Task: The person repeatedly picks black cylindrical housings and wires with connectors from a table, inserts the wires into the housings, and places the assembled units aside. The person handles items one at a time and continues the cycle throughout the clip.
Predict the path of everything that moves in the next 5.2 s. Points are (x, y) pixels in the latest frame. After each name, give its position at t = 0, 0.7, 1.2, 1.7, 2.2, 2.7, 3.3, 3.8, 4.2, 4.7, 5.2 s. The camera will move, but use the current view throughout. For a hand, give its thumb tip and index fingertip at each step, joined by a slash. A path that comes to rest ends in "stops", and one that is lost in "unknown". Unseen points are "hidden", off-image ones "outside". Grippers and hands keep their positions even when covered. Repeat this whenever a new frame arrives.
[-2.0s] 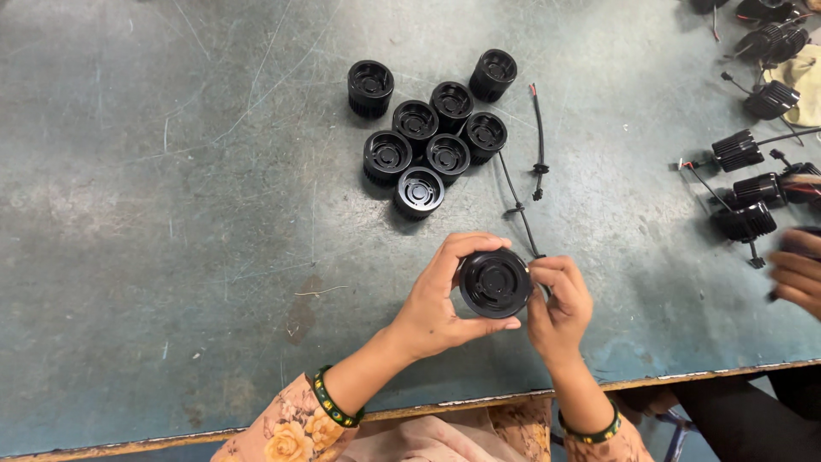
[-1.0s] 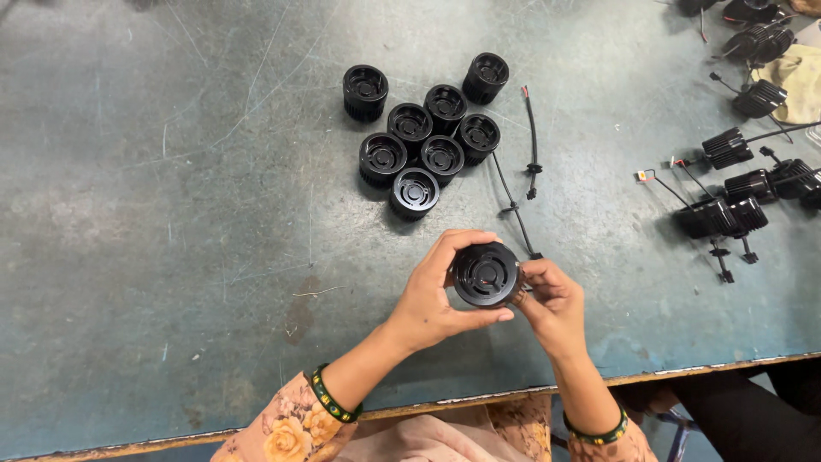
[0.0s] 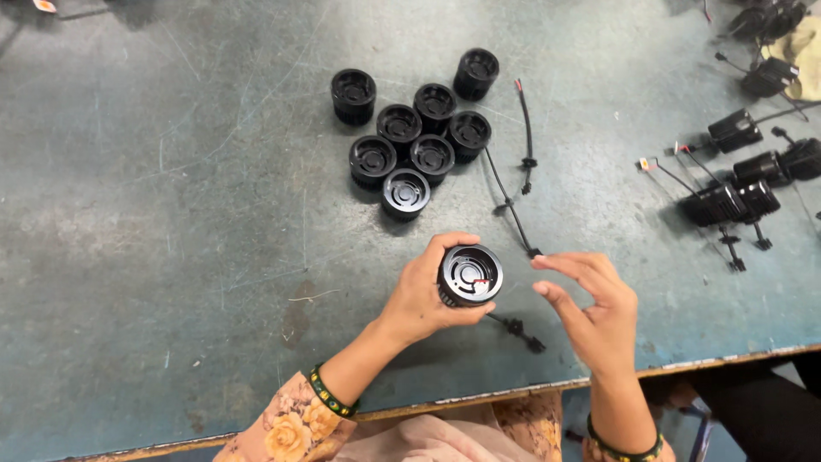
black finned cylindrical housing: (470, 276) (472, 294) (479, 300) (479, 315) (472, 303) (542, 270) (703, 92) (721, 96) stops
black wire with connector: (505, 322) (507, 330) (477, 367) (514, 303) (525, 262) (585, 244) (751, 77) (760, 67) stops
pair of black housings with wired LED chips: (729, 204) (729, 204) (729, 204) (729, 204) (729, 204) (729, 204) (729, 204) (722, 205) (682, 190) (551, 69) (166, 29)
left hand: (490, 310)/(474, 240) (491, 323)/(488, 256) (489, 344)/(495, 272) (486, 359)/(500, 294) (484, 331)/(492, 281) (455, 298)/(453, 250) (417, 315)/(414, 288) (394, 312)/(390, 285) (438, 280)/(440, 263) (420, 235)/(425, 221) (282, 220)/(273, 192)
right hand: (536, 285)/(540, 258) (493, 314)/(486, 297) (503, 302)/(496, 298) (512, 320)/(508, 282) (551, 232)/(542, 236) (591, 229)/(592, 232) (782, 40)/(772, 48) (673, 230)/(709, 193) (628, 207)/(667, 179) (531, 128)/(551, 58) (201, 89)/(173, 29)

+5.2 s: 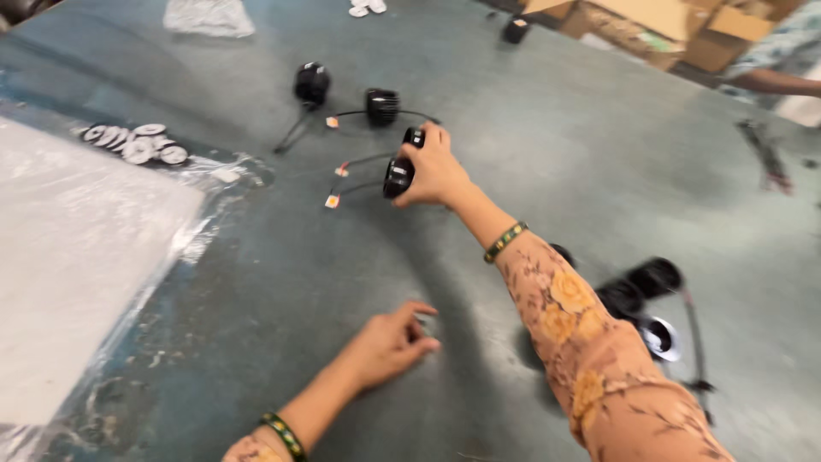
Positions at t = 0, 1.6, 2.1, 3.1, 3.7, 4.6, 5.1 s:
pair of black housings with wired LED chips: (405, 163) (366, 93) (366, 93) (366, 93) (366, 93) hidden hidden
black finned cylindrical housing: (656, 350) (656, 350) (656, 350) (588, 409) (595, 428) (604, 444) (612, 448)
black wire with connector: (688, 438) (688, 438) (688, 438) outside outside outside outside
left hand: (432, 347)/(429, 315) (397, 335)/(402, 319) (531, 338)/(529, 314) (560, 365)/(589, 386) (566, 384)/(589, 410) (590, 408)/(597, 422) (593, 413)/(604, 426)

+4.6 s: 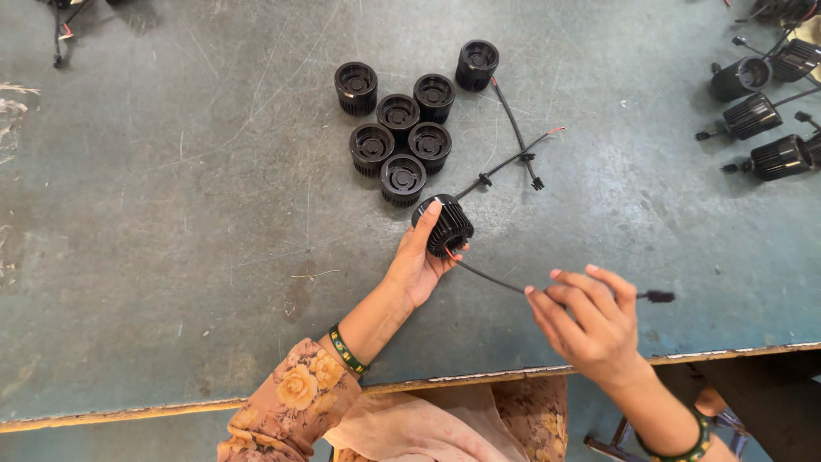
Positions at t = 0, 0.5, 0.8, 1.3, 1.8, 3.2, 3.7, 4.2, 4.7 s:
black finned cylindrical housing: (443, 226) (445, 226) (458, 226) (501, 299) (483, 268) (468, 251) (482, 275) (488, 280) (486, 285)
black wire with connector: (539, 294) (547, 279) (528, 271) (548, 304) (530, 302) (471, 322) (487, 332) stops
left hand: (432, 203)/(454, 216) (431, 205)/(457, 216) (439, 215)/(456, 206) (528, 337)/(501, 260) (512, 301)/(479, 235) (503, 279)/(460, 217) (501, 294)/(481, 233) (508, 312)/(489, 241) (510, 317)/(490, 248)
right hand: (535, 295)/(533, 292) (538, 279)/(541, 278) (525, 276)/(529, 268) (507, 311)/(512, 289) (517, 305)/(523, 298) (490, 289)/(494, 272) (482, 282)/(486, 269) (500, 273)/(506, 269) (577, 241)/(579, 244)

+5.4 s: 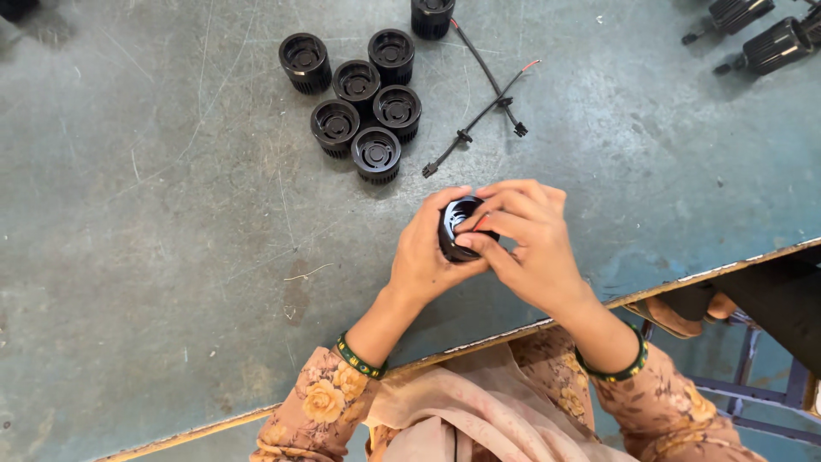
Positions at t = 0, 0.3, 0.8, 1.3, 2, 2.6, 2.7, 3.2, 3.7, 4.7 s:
black finned cylindrical housing: (466, 230) (455, 241) (488, 236) (526, 166) outside stops
black wire with connector: (480, 228) (470, 217) (521, 182) (555, 141) (640, 72) (710, 16) stops
black wire with connector: (478, 119) (478, 119) (478, 119) (478, 119) (478, 119) (481, 122) (483, 119) (478, 146) (483, 145) (479, 183)
left hand: (490, 251)/(459, 189) (471, 262)/(478, 203) (495, 246)/(510, 208) (460, 234)/(454, 201) (469, 241)/(465, 225) (475, 226)/(474, 212) (473, 218)/(473, 204) (463, 196)/(472, 183) (467, 201)/(482, 200) (406, 169)/(350, 140)
right hand: (466, 236)/(469, 229) (463, 208)/(471, 208) (541, 140)/(536, 154) (566, 120)/(566, 137) outside (497, 80)/(505, 86) (499, 64)/(501, 71) (499, 101)/(496, 105) (484, 151)/(470, 158) (474, 171)/(463, 170)

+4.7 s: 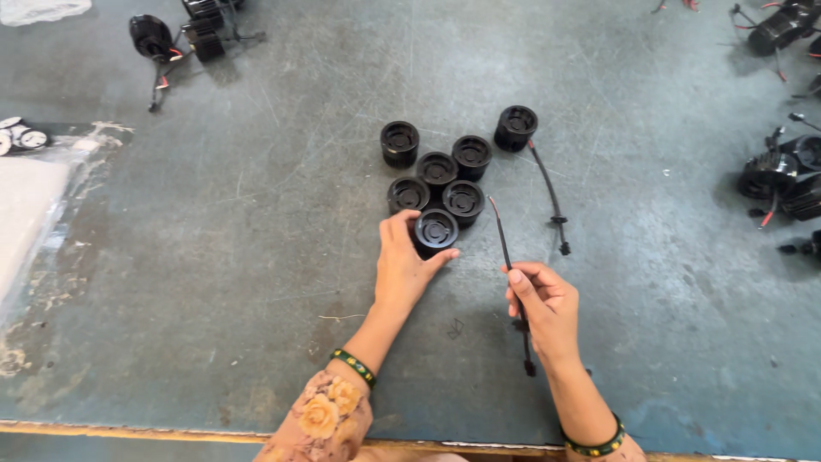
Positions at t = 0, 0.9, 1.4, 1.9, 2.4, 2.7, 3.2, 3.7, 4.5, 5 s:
black finned cylindrical housing: (435, 234) (411, 234) (416, 239) (422, 240) (414, 244) (455, 284) (453, 282) (436, 251) (453, 291) (453, 291)
black wire with connector: (516, 290) (472, 307) (469, 306) (467, 307) (465, 316) (475, 340) (471, 345) (471, 338) (524, 366) (487, 368)
left hand: (453, 253)/(412, 214) (386, 219)/(431, 221) (395, 226)/(438, 227) (403, 230)/(445, 228) (427, 253)/(419, 206) (484, 311)/(452, 242) (487, 311)/(454, 241) (415, 235)/(464, 232) (484, 295)/(483, 273) (490, 299)/(490, 289)
right hand: (514, 274)/(505, 270) (480, 306)/(480, 303) (473, 305)/(475, 301) (470, 308)/(473, 303) (469, 304)/(461, 299) (486, 312)/(482, 294) (486, 322)/(486, 314) (474, 326)/(478, 321) (518, 347)/(522, 341) (488, 352)/(489, 347)

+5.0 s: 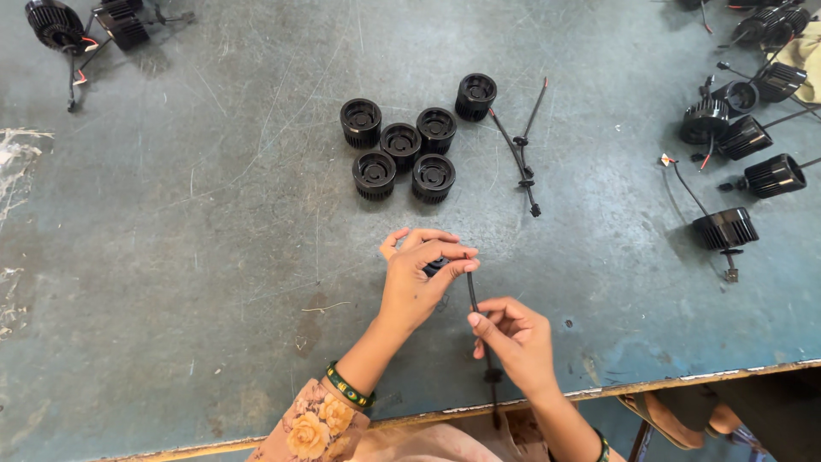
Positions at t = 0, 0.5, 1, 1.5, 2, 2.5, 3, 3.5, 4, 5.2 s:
black finned cylindrical housing: (435, 264) (435, 264) (438, 249) (441, 238) (446, 242) (437, 236) (436, 248) (436, 248) (436, 248) (447, 244)
black wire with connector: (481, 331) (476, 334) (516, 325) (493, 338) (492, 338) (504, 339) (519, 336) (493, 346) (497, 341) (477, 344)
left hand: (473, 266)/(471, 257) (448, 242)/(456, 245) (453, 273)/(434, 219) (417, 222)/(451, 227) (436, 235)/(449, 229) (454, 245)/(432, 211) (470, 272)/(461, 256) (471, 271)/(469, 275) (442, 268)/(420, 209) (434, 241)/(450, 237)
right hand: (475, 319)/(474, 313) (470, 323)/(470, 320) (514, 314)/(511, 305) (488, 335)/(485, 327) (487, 335)/(485, 327) (499, 333)/(500, 327) (509, 327)/(515, 321) (489, 334)/(488, 335) (492, 333)/(490, 331) (473, 339)/(470, 333)

